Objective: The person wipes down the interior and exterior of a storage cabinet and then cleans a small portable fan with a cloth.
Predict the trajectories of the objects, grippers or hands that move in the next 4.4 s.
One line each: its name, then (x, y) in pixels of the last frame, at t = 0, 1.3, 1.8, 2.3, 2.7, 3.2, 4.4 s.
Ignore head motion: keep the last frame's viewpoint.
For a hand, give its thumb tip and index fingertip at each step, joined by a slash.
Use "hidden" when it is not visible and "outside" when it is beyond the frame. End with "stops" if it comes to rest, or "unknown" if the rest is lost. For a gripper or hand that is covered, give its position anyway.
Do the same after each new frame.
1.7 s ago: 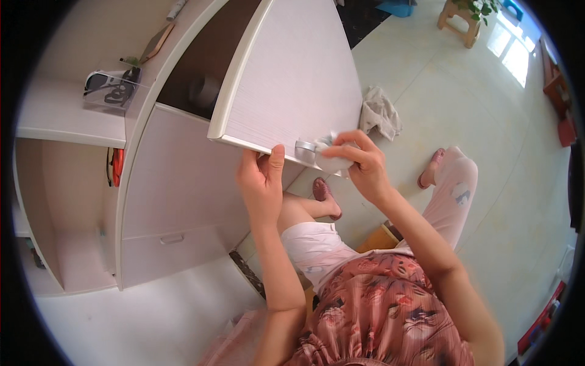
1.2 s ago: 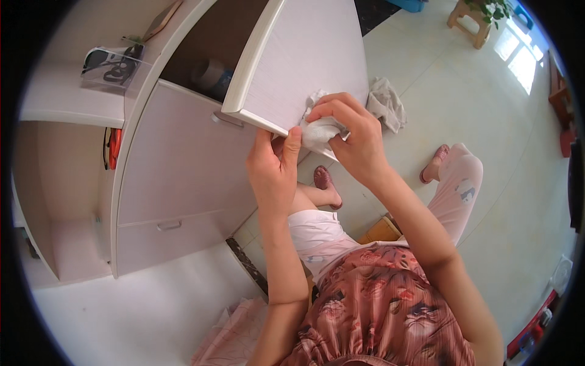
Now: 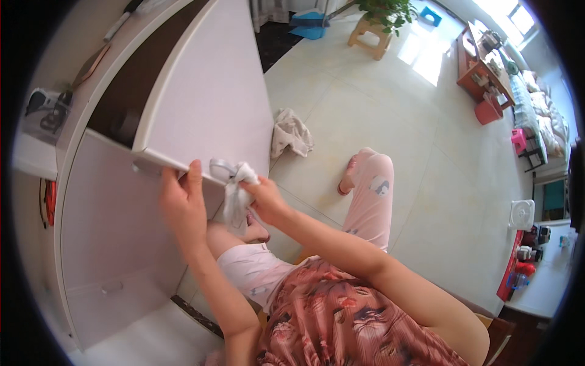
small white wiping cloth: (238, 192) (142, 169) (183, 191) (183, 183) (196, 197) (174, 114) (236, 43)
pale pink cabinet door: (219, 101) (137, 137) stops
pale pink cabinet door: (123, 210) (121, 220) (123, 224) (116, 222) (113, 220) (109, 214) (109, 175)
left hand: (193, 159)/(185, 156) (177, 188)/(173, 180) (182, 200)/(170, 181) (180, 209)/(166, 179) (179, 211)/(165, 185) (181, 190)/(153, 176) (130, 77)/(113, 57)
right hand: (240, 177)/(240, 173) (161, 163)/(136, 168) (194, 190)/(172, 190) (192, 184)/(179, 179) (203, 197)/(193, 188) (180, 130)/(174, 105) (237, 44)/(237, 30)

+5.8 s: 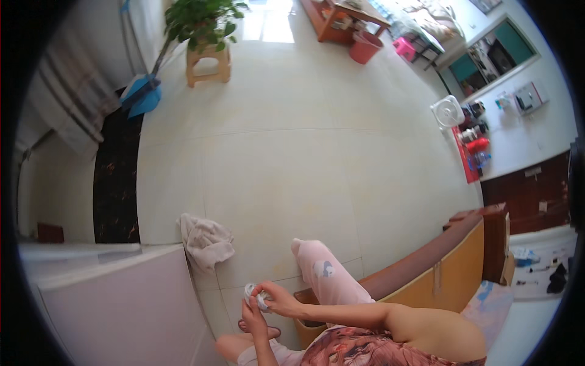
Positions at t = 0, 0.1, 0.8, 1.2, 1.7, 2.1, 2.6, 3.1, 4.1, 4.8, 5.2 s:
small white wiping cloth: (256, 296) (262, 294) (373, 227) (402, 125) (445, 112) (476, 133) (471, 108) (466, 101) (457, 110) (451, 113) (447, 103)
white portable fan: (447, 113) (447, 113) (447, 113) (447, 113) (447, 113) (447, 113) (447, 113) (447, 113) (448, 113) (441, 116) (431, 94)
left hand: (251, 294)/(253, 292) (256, 293)/(259, 294) (363, 231)/(353, 233) (409, 110)/(406, 118) (437, 114)/(436, 118) (466, 135)/(466, 134) (473, 111)/(471, 109) (470, 100)/(468, 100) (453, 86)/(452, 88) (449, 78)/(448, 81) (435, 66)/(434, 67)
right hand: (261, 299)/(256, 291) (266, 298)/(262, 288) (389, 237)/(391, 216) (403, 153)/(403, 147) (458, 122)/(460, 115) (488, 131)/(484, 130) (472, 109)/(470, 112) (465, 104)/(464, 106) (456, 111)/(459, 111) (449, 113)/(451, 113) (437, 88)/(441, 91)

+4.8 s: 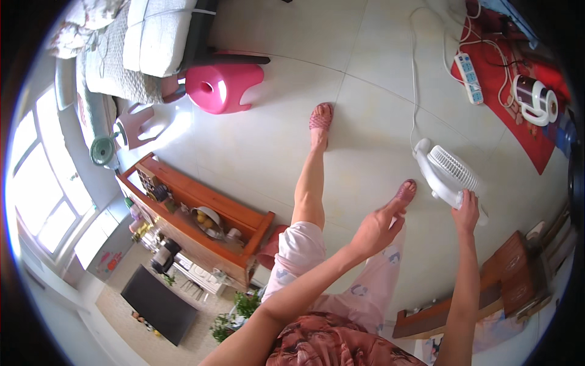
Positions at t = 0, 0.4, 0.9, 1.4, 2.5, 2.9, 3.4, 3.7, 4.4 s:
small white wiping cloth: (462, 198) (444, 191) (416, 180) (379, 168) (302, 193) (298, 191) (299, 197) (289, 195) (293, 205)
white portable fan: (448, 174) (394, 143) (377, 129) (377, 135) (305, 179) (296, 178) (304, 179) (300, 176) (298, 174)
pink plastic stool: (222, 87) (222, 87) (222, 87) (222, 87) (222, 87) (222, 87) (222, 87) (243, 86) (269, 117)
left hand: (401, 217)/(404, 203) (320, 132)/(323, 125) (337, 148)/(347, 140) (288, 60)/(299, 63) (317, 104)/(326, 112) (289, 174)/(293, 185) (282, 129)/(282, 128) (250, 96)/(250, 86) (302, 158)/(316, 166)
right hand: (457, 203)/(464, 188) (397, 177)/(410, 160) (369, 154)/(393, 152) (365, 159)/(394, 160) (293, 188)/(310, 195) (296, 186)/(309, 200) (292, 188)/(307, 201) (285, 190)/(301, 199) (295, 197)/(301, 210)

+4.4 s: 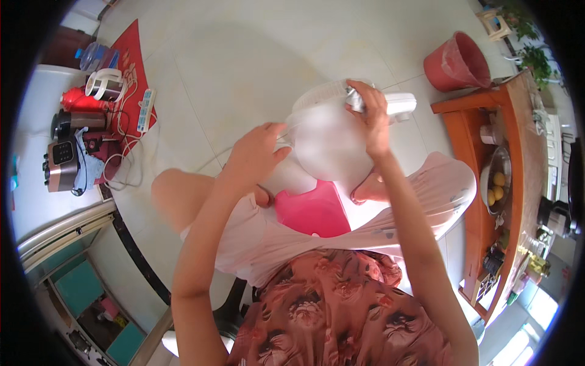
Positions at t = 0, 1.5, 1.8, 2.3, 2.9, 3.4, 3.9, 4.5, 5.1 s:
small white wiping cloth: (356, 98) (385, 111) (316, 123) (338, 118) (301, 127) (321, 116) (351, 107) (281, 134) (357, 89)
white portable fan: (334, 128) (347, 109) (351, 106) (340, 113) (341, 107) (354, 106) (359, 114) (329, 106) (314, 106)
left hand: (288, 147)/(284, 125) (316, 132)/(325, 98) (320, 136)/(331, 101) (302, 151)/(307, 121) (306, 149)/(311, 114) (319, 140)/(321, 99) (345, 116)/(349, 90) (293, 130)/(288, 93) (292, 145)/(285, 97)
right hand: (344, 106)/(346, 83) (396, 127)/(392, 103) (327, 130)/(321, 111) (353, 124)/(340, 103) (331, 128)/(315, 108) (337, 130)/(332, 105) (355, 125)/(361, 101) (290, 148)/(282, 125) (355, 92)/(358, 74)

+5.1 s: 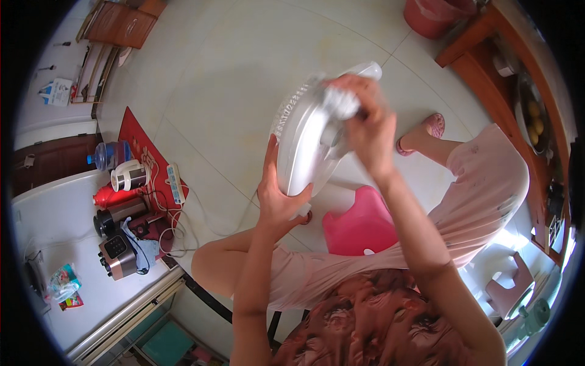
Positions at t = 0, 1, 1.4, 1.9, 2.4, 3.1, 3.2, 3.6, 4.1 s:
small white wiping cloth: (339, 101) (376, 99) (286, 204) (309, 190) (348, 122) (314, 160) (311, 173) (307, 185) (352, 99)
white portable fan: (311, 133) (319, 134) (316, 137) (326, 138) (311, 144) (317, 128) (320, 127) (315, 133) (307, 135)
left hand: (307, 180)/(278, 139) (300, 200)/(270, 147) (302, 193)/(281, 157) (318, 196)/(303, 157) (316, 174)/(294, 134) (289, 130)/(291, 116) (292, 125)/(294, 114) (265, 126)/(275, 121) (296, 161)/(271, 137)
right hand: (340, 105)/(331, 85) (374, 109)/(370, 89) (308, 200)/(277, 189) (335, 189)/(306, 171) (345, 130)/(341, 106) (333, 166)/(313, 152) (324, 173)/(307, 165) (326, 180)/(303, 178) (354, 110)/(351, 91)

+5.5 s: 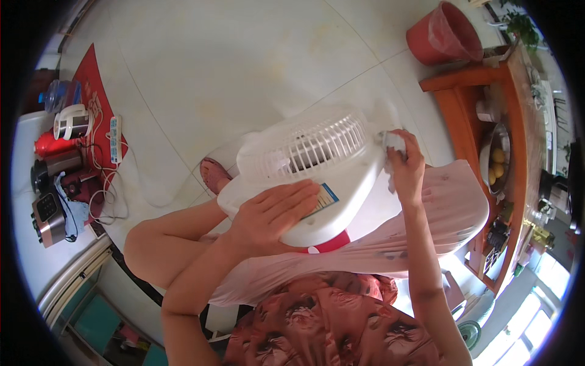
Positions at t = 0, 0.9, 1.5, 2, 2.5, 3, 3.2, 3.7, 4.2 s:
small white wiping cloth: (394, 151) (366, 184) (375, 153) (384, 142) (386, 174) (366, 184) (362, 188) (353, 199) (365, 170)
white portable fan: (306, 174) (308, 177) (298, 148) (322, 134) (330, 149) (330, 148) (340, 145) (342, 148) (332, 136)
left hand: (310, 236)/(312, 195) (291, 231)/(299, 196) (236, 140)/(236, 117) (255, 105)/(259, 117) (307, 147)/(297, 163) (310, 135)/(301, 150) (327, 143)/(312, 158) (313, 144)/(303, 153) (276, 100)/(281, 113)
right hand: (389, 163)/(381, 135) (379, 183)/(364, 167) (372, 161)/(376, 141) (392, 154)/(390, 136) (387, 169)/(387, 163) (368, 188)/(365, 180) (357, 177)/(359, 182) (356, 186)/(356, 182) (367, 178)/(368, 163)

